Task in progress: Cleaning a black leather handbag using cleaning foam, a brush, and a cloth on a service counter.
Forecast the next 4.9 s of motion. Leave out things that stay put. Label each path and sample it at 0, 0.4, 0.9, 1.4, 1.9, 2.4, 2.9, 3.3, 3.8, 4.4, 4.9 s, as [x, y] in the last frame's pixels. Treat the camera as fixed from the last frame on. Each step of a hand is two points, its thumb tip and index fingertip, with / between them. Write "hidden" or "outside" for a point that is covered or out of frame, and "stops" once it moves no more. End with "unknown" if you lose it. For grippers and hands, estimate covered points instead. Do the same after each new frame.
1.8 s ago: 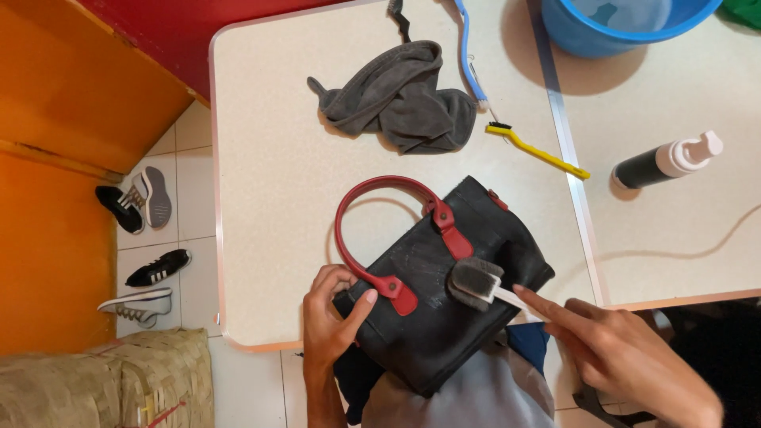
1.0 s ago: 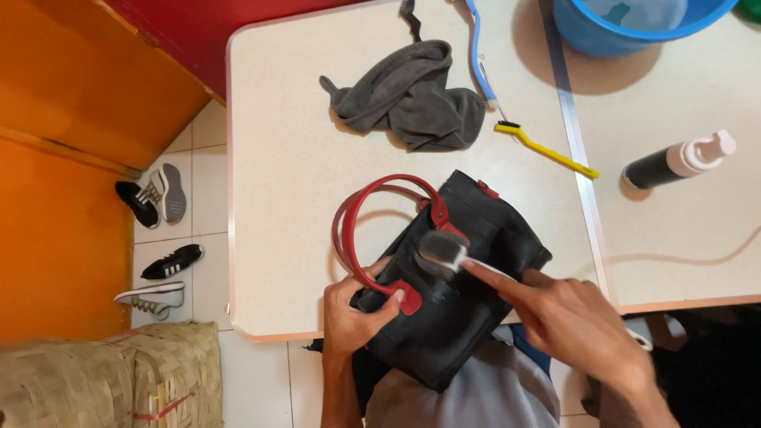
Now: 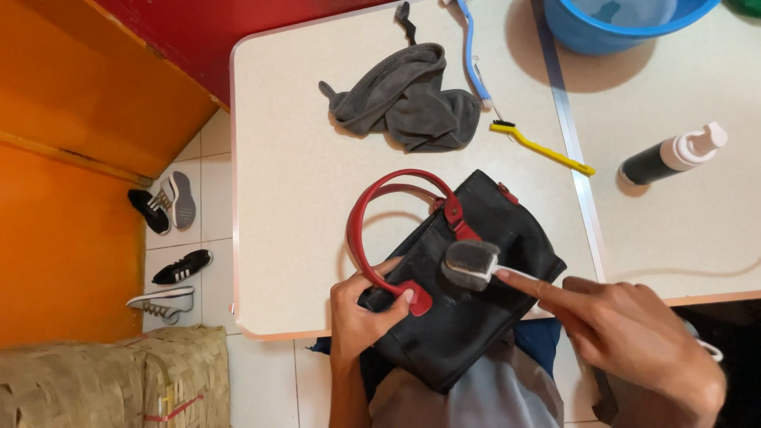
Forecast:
black leather handbag with red handles: [460, 283] [461, 284] [456, 281] [443, 273] [436, 280] [442, 265] [440, 267] [443, 267] [449, 262] stops
white-handled grey sponge brush: [565, 297] [541, 300] [563, 314] [542, 287] [519, 266] [523, 254] [484, 261] [518, 272] [505, 257] [533, 266] [528, 254]
left hand: [411, 293]/[403, 264] [409, 291]/[396, 262] [405, 290]/[394, 264] [383, 271]/[373, 254] [353, 262]/[386, 239] [375, 198]/[423, 204] [397, 219]/[428, 200] [397, 214]/[428, 198] [399, 211]/[432, 196] [403, 212]/[437, 199] [404, 209]/[438, 196]
right hand: [555, 313]/[501, 265] [533, 311]/[479, 275] [538, 323]/[488, 289] [556, 311]/[518, 250] [525, 295]/[511, 246] [532, 284]/[522, 240] [498, 292]/[478, 248] [524, 294]/[503, 252] [512, 282]/[490, 245] [531, 289]/[498, 241] [549, 289]/[498, 230]

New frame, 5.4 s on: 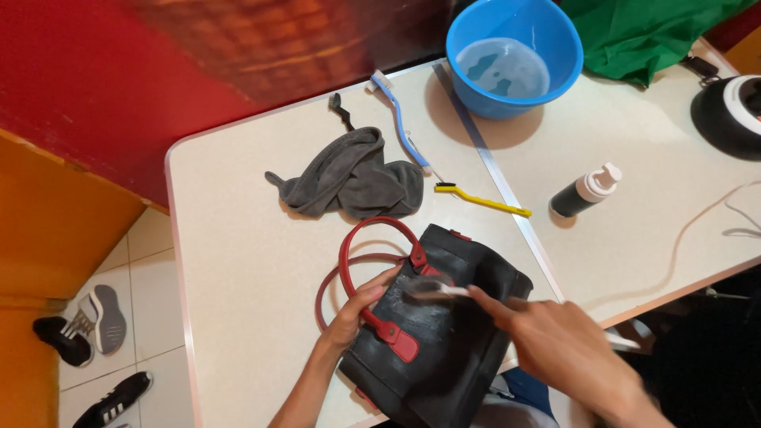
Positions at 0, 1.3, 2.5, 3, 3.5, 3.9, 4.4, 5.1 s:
white-handled grey sponge brush: [511, 307] [485, 288] [474, 286] [506, 303] [476, 278] [506, 298] [471, 294] [472, 187]
left hand: [381, 283]/[407, 263] [374, 276]/[400, 263] [380, 273]/[397, 255] [378, 272]/[396, 255] [376, 267]/[393, 257] [373, 267]/[392, 253] [371, 270]/[389, 255] [375, 271]/[396, 256]
right hand: [519, 326]/[470, 281] [503, 317]/[457, 271] [489, 310]/[456, 277] [500, 317]/[466, 292] [486, 297]/[454, 270] [507, 307]/[472, 283] [471, 309]/[443, 292] [468, 206]/[450, 179]

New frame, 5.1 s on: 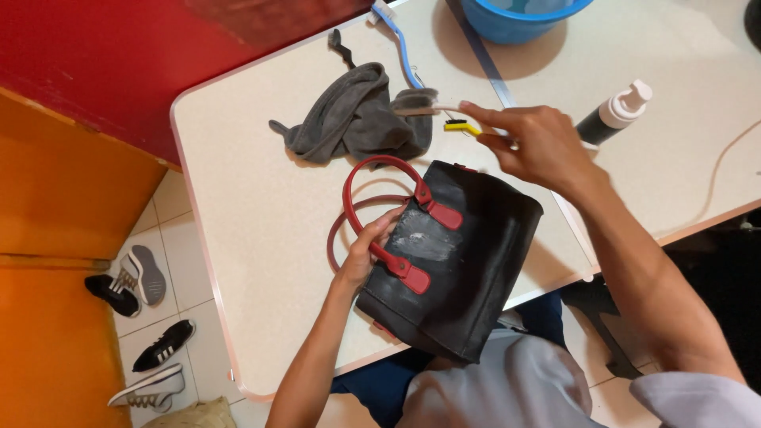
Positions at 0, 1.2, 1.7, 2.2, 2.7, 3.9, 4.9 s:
black leather handbag with red handles: [449, 262] [451, 258] [451, 257] [446, 262] [439, 276] [441, 264] [447, 266]
white-handled grey sponge brush: [487, 119] [547, 73] stops
grey cloth: [358, 118] [358, 118] [358, 118] [356, 119] [425, 173] [421, 164] [430, 169]
left hand: [387, 214]/[410, 200] [388, 217]/[413, 204] [387, 217]/[411, 204] [383, 219]/[409, 206] [367, 192]/[387, 230] [361, 190]/[383, 214] [367, 200]/[360, 243]
right hand: [483, 140]/[464, 112] [533, 109]/[529, 83] [476, 96]/[456, 91] [380, 79]/[376, 73] [436, 282]/[433, 280] [456, 244]/[466, 241] [463, 265]/[453, 266]

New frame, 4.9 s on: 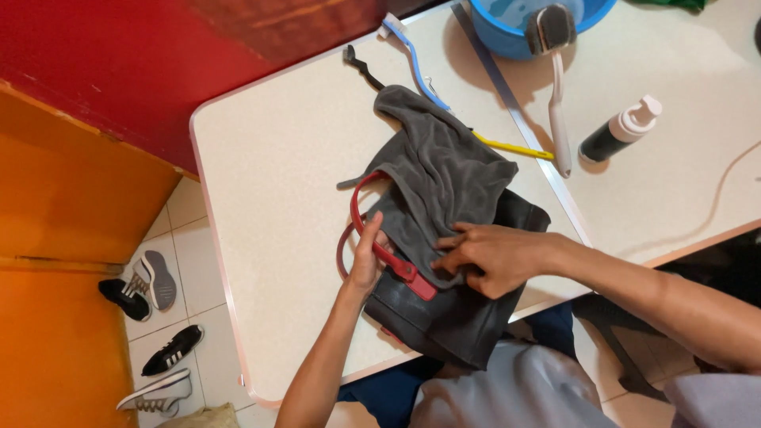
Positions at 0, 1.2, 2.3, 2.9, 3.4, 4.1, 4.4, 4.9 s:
grey cloth: [440, 181] [321, 74] [330, 121] stops
black and white foam pump bottle: [620, 131] [620, 131] [620, 131] [620, 131] [613, 130] [494, 200] [485, 206] [488, 209]
left hand: [378, 210]/[371, 252] [386, 217]/[422, 214] [454, 230]/[462, 193] [448, 226]/[438, 205] [444, 222]/[428, 212] [443, 227]/[430, 210] stops
right hand: [472, 275]/[463, 275] [393, 60]/[385, 21] [640, 133]/[706, 103] [430, 133]/[417, 109] [610, 110]/[641, 87] [468, 213]/[451, 179] [476, 225]/[449, 190] [478, 224]/[452, 190]

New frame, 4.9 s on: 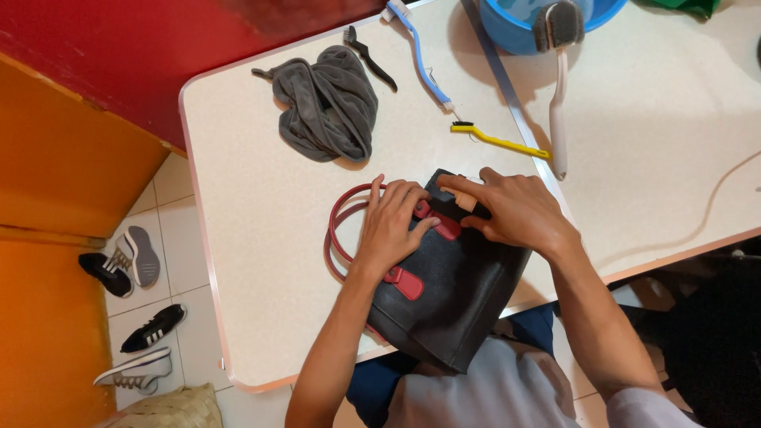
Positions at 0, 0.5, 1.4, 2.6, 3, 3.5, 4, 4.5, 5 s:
black leather handbag with red handles: [449, 271] [436, 247] stops
white-handled grey sponge brush: [559, 92] [559, 92] [559, 92] [559, 92] [559, 92] [563, 85] [503, 231] [455, 273] [481, 285]
black and white foam pump bottle: [479, 204] [559, 233] [419, 292] [667, 162] [656, 161] stops
left hand: [437, 221]/[427, 199] [411, 203]/[397, 177] [360, 297]/[359, 290] [446, 376]/[479, 371] [444, 367]/[473, 360] [433, 396]/[464, 365] outside/[437, 398] [373, 318]/[357, 297] [378, 320]/[360, 301]
right hand: [468, 220]/[445, 183] [514, 240]/[539, 193] [415, 303]/[377, 289] [651, 149]/[710, 104] [629, 145]/[737, 126] [560, 113]/[576, 106] [550, 264]/[517, 228] [500, 291]/[436, 267] [529, 307]/[460, 277]

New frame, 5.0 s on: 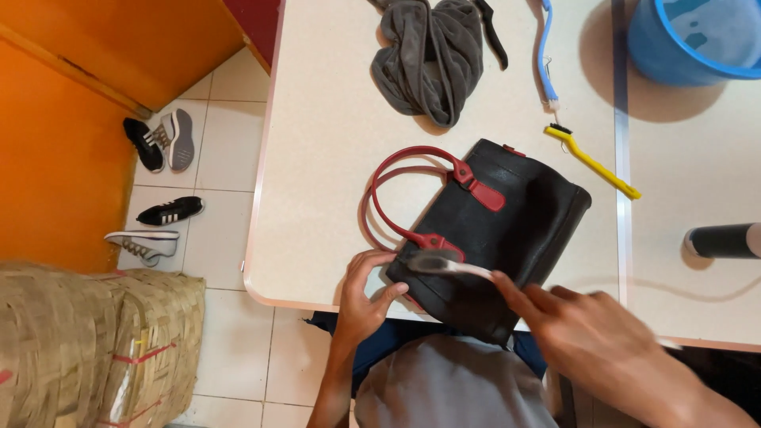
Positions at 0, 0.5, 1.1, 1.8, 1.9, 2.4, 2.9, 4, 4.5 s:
black leather handbag with red handles: [490, 240] [491, 235] [503, 238] [498, 238] [501, 237] [501, 240] [508, 239] stops
white-handled grey sponge brush: [523, 289] [587, 288] [594, 258] [595, 209] [600, 205] [592, 215] [546, 302] [556, 309] [519, 290]
left hand: [405, 282]/[394, 259] [413, 281]/[404, 259] [423, 283]/[420, 270] [422, 276]/[419, 264] [422, 276]/[418, 263] [423, 277]/[418, 265] [419, 276]/[421, 256] [426, 289]/[427, 262] [427, 291]/[428, 266]
right hand: [558, 328]/[503, 274] [577, 309]/[544, 268] [603, 279]/[551, 259] [628, 221]/[559, 212] [621, 223]/[557, 223] [606, 230]/[549, 227] [579, 323]/[532, 287] [575, 335]/[530, 292] [554, 316]/[508, 275]

